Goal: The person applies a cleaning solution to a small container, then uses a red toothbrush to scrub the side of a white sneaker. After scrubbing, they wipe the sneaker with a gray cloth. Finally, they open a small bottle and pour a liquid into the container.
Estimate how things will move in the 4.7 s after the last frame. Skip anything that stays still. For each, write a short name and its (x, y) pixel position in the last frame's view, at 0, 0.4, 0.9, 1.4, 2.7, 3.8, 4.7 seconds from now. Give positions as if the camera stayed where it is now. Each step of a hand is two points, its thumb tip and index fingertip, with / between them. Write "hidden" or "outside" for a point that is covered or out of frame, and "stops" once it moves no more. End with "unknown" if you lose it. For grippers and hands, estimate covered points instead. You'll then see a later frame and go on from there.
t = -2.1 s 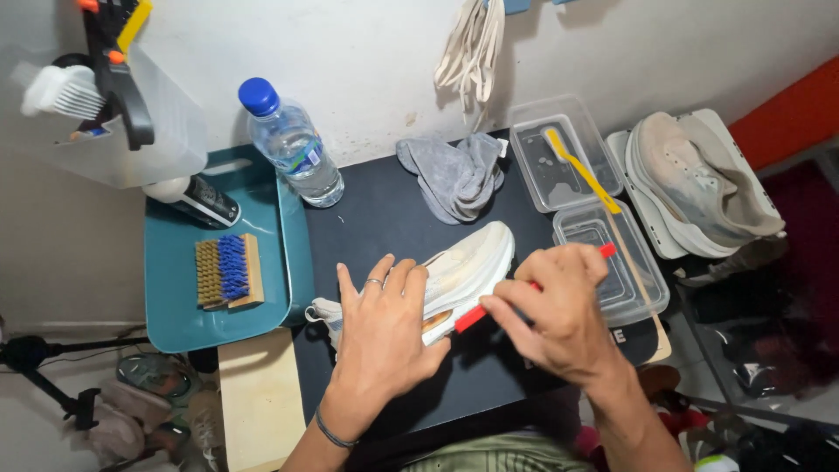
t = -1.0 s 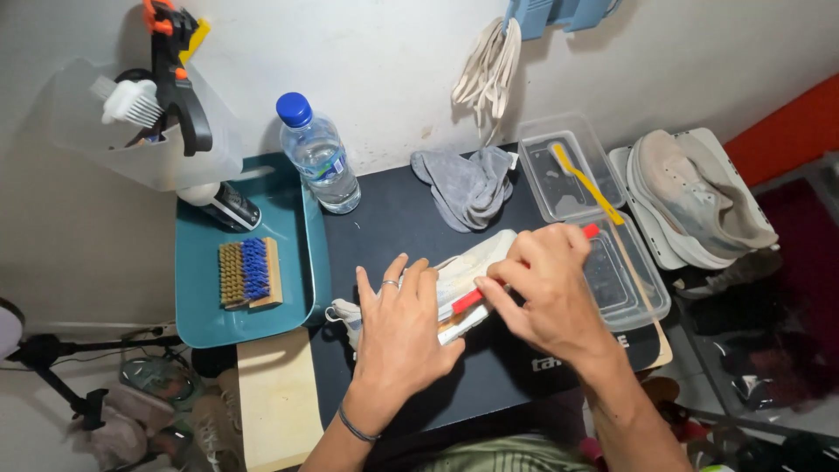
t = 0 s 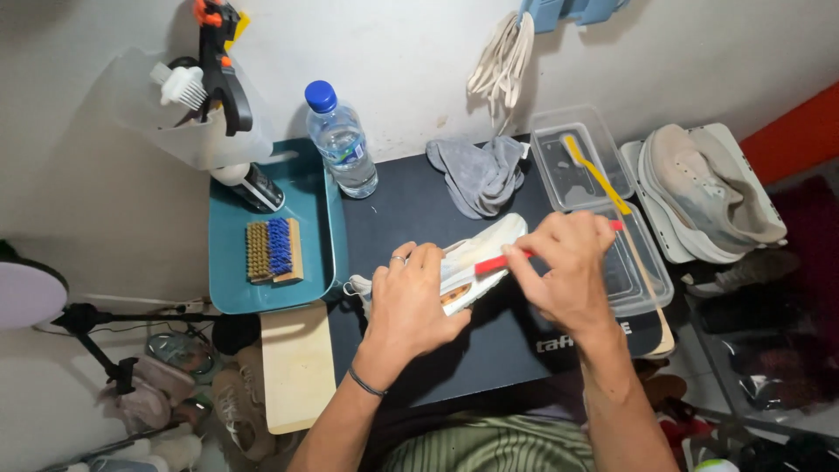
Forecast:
red toothbrush: (548, 248) (559, 244) (539, 259) (541, 229) (525, 204) (552, 207) (636, 223)
left hand: (473, 314)/(439, 263) (479, 316)/(441, 271) (476, 326)/(441, 265) (466, 328)/(438, 262) stops
right hand: (501, 252)/(516, 268) (518, 244)/(530, 251) (497, 259)/(516, 267) (501, 241)/(514, 241) (488, 227)/(500, 225) (506, 245)/(522, 244) (590, 224)/(598, 223)

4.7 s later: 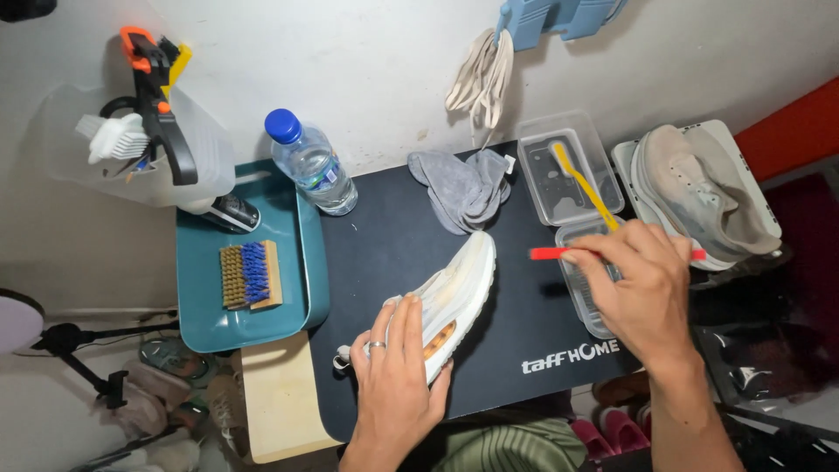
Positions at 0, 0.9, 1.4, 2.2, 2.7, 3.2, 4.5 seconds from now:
red toothbrush: (616, 254) (626, 284) (539, 287) (546, 256) (531, 267) (514, 286) (524, 229)
right hand: (569, 254)/(577, 252) (597, 279)/(593, 270) (495, 292)/(505, 293) (496, 283)/(501, 284) (496, 286)/(493, 285) (500, 289)/(492, 291) (498, 248)/(497, 252)

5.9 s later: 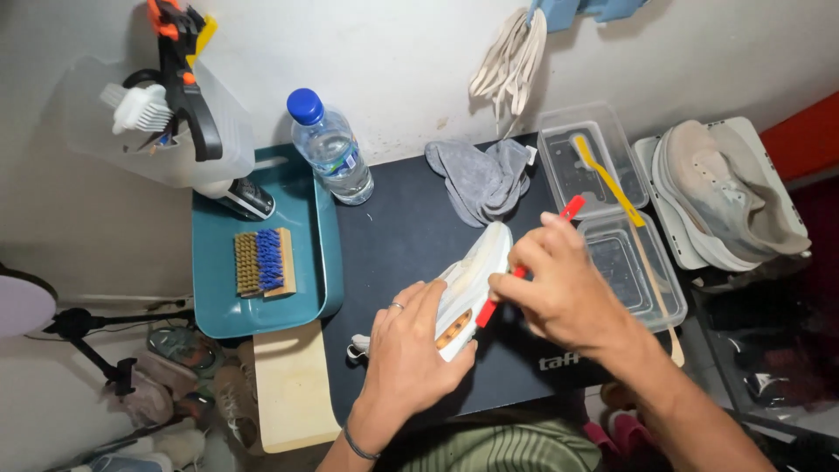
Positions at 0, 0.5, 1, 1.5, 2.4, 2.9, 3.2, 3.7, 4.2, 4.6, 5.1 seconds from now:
red toothbrush: (530, 262) (538, 250) (576, 269) (588, 268) (553, 308) (570, 301) (581, 290) (568, 288) (565, 265) (580, 239) (551, 243)
left hand: (469, 342)/(443, 283) (475, 344)/(445, 289) (485, 349)/(459, 297) (485, 350)/(461, 297) (473, 347)/(447, 291) stops
right hand: (520, 266)/(505, 268) (507, 269)/(509, 264) (525, 279)/(534, 284) (531, 278)/(542, 285) (514, 299)/(524, 309) (517, 299)/(524, 304) (528, 290)/(530, 298) (529, 276)/(532, 288) (531, 255)/(537, 264) (531, 251)/(536, 257) (534, 246)/(528, 257)

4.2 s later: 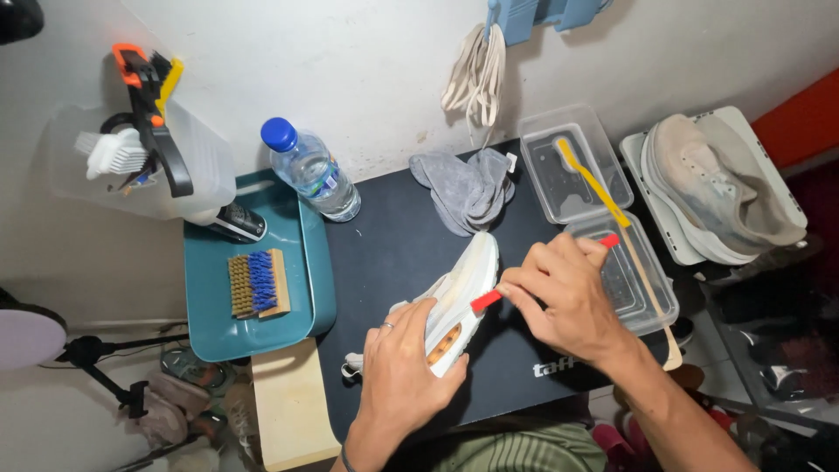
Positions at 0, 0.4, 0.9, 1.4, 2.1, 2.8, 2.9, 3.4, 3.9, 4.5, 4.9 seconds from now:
red toothbrush: (544, 273) (557, 246) (529, 252) (529, 265) (525, 276) (529, 281) (542, 267) (539, 254) (540, 269) (549, 268) (530, 277)
right hand: (510, 264)/(516, 273) (510, 260)/(515, 265) (512, 255)/(507, 266) (519, 285)/(499, 284) (516, 289)/(490, 296) (498, 294)/(493, 300) (507, 283)/(501, 288) (501, 271)/(502, 270) (501, 272)/(506, 275) (494, 303)/(501, 289) (491, 296)/(495, 298)

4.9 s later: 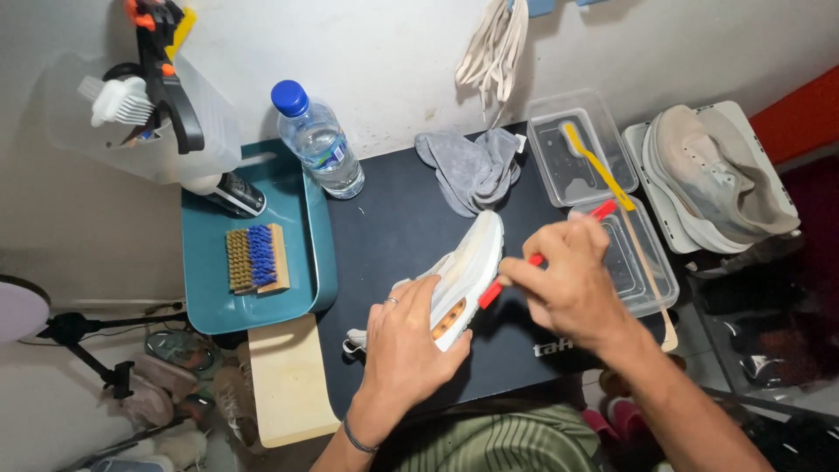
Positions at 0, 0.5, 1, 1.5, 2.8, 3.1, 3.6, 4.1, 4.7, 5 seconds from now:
white sneaker: (446, 292) (455, 293) (460, 292) (464, 296) (454, 293) (452, 292) (447, 296) stops
red toothbrush: (545, 254) (574, 237) (585, 245) (609, 250) (588, 295) (555, 312) (554, 292) (561, 282) (570, 272) (567, 272)
left hand: (466, 337)/(440, 282) (476, 340)/(450, 285) (482, 339)/(453, 283) (484, 344)/(455, 287) (477, 342)/(447, 285) (472, 339)/(443, 284) stops
right hand: (505, 273)/(509, 275) (524, 256)/(529, 263) (526, 258)/(534, 268) (542, 255)/(549, 267) (536, 282)/(541, 301) (512, 297)/(520, 309) (511, 297)/(516, 292) (514, 290)/(515, 290) (524, 269)/(524, 275) (522, 268)/(521, 272)

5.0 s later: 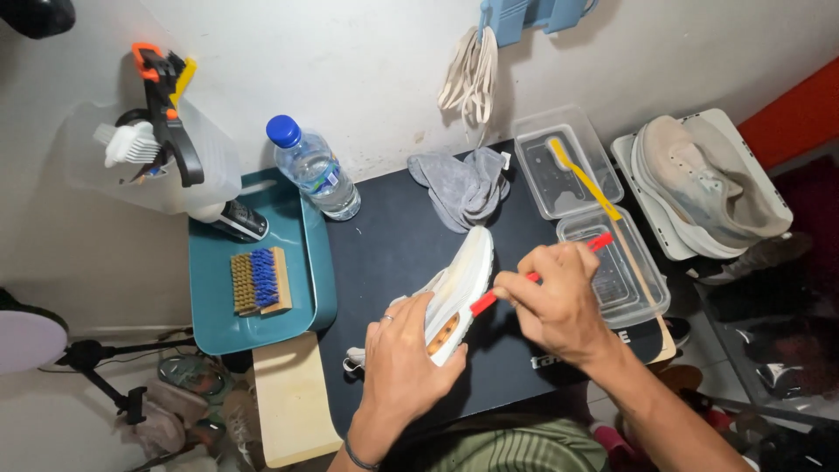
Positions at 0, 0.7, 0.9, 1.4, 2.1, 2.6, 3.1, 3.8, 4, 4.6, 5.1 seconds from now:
white sneaker: (439, 308) (438, 312) (436, 310) (430, 311) (410, 313) (405, 309) (412, 308) stops
red toothbrush: (540, 275) (631, 209) (602, 202) (558, 198) (533, 188) stops
gray cloth: (460, 187) (460, 187) (460, 187) (460, 187) (476, 181) (448, 235) (465, 255) (470, 274) (472, 283) (466, 266) (468, 264)
left hand: (460, 348)/(431, 294) (464, 347)/(430, 295) (470, 340)/(430, 293) (420, 307)/(420, 295) (400, 314)/(390, 303) (400, 310)/(388, 301) (405, 305)/(389, 296) (405, 306)/(395, 300) stops
right hand: (504, 275)/(505, 278) (605, 198)/(611, 194) (603, 208)/(590, 195) (545, 185)/(551, 184) (499, 187)/(489, 175) (435, 268)/(433, 259) (451, 272)/(446, 264) (450, 317)/(444, 312) (455, 331)/(451, 331) (439, 272)/(432, 267) (434, 301)/(427, 293)

